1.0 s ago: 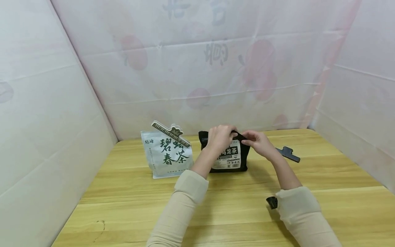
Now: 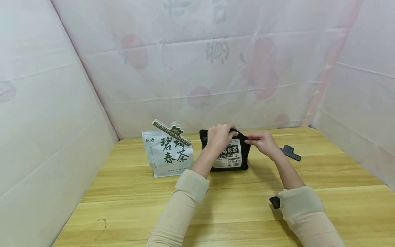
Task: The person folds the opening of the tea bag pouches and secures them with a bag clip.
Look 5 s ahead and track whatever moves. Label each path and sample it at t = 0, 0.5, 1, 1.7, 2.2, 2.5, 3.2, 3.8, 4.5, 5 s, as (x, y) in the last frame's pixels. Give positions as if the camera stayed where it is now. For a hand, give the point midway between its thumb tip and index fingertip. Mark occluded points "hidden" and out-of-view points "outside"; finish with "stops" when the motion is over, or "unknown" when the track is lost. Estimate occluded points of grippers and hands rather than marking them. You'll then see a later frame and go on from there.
right hand: (251, 140) (247, 138) (246, 137) (247, 138) (250, 140) (251, 141) (252, 140) (253, 140) (255, 139) (266, 133)

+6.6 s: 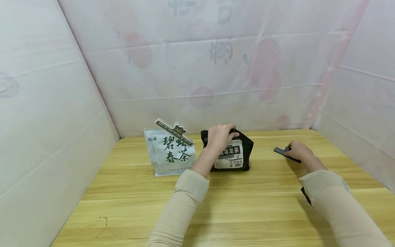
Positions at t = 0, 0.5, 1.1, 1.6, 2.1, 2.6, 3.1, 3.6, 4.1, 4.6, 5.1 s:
black bag clip: (288, 154) (288, 153) (288, 154) (288, 154) (284, 150) (281, 149) (281, 149) (276, 147) (273, 145) (271, 142) (267, 134)
right hand: (295, 150) (297, 150) (296, 151) (295, 150) (291, 146) (288, 145) (288, 145) (284, 143) (280, 140) (279, 137) (279, 129)

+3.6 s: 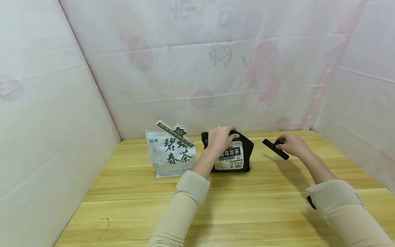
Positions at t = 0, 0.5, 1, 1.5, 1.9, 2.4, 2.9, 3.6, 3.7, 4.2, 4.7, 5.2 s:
black bag clip: (276, 148) (273, 146) (271, 142) (267, 134) (265, 131) (258, 129) (256, 128) (255, 126) (255, 126) (250, 130) (249, 134) (247, 134)
left hand: (245, 133) (245, 133) (245, 133) (245, 133) (245, 133) (245, 133) (244, 133) (245, 133) (245, 133) (245, 133) (244, 132) (235, 134)
right hand: (284, 144) (280, 141) (279, 138) (278, 130) (277, 126) (271, 126) (270, 124) (269, 123) (269, 123) (264, 126) (262, 129) (259, 129)

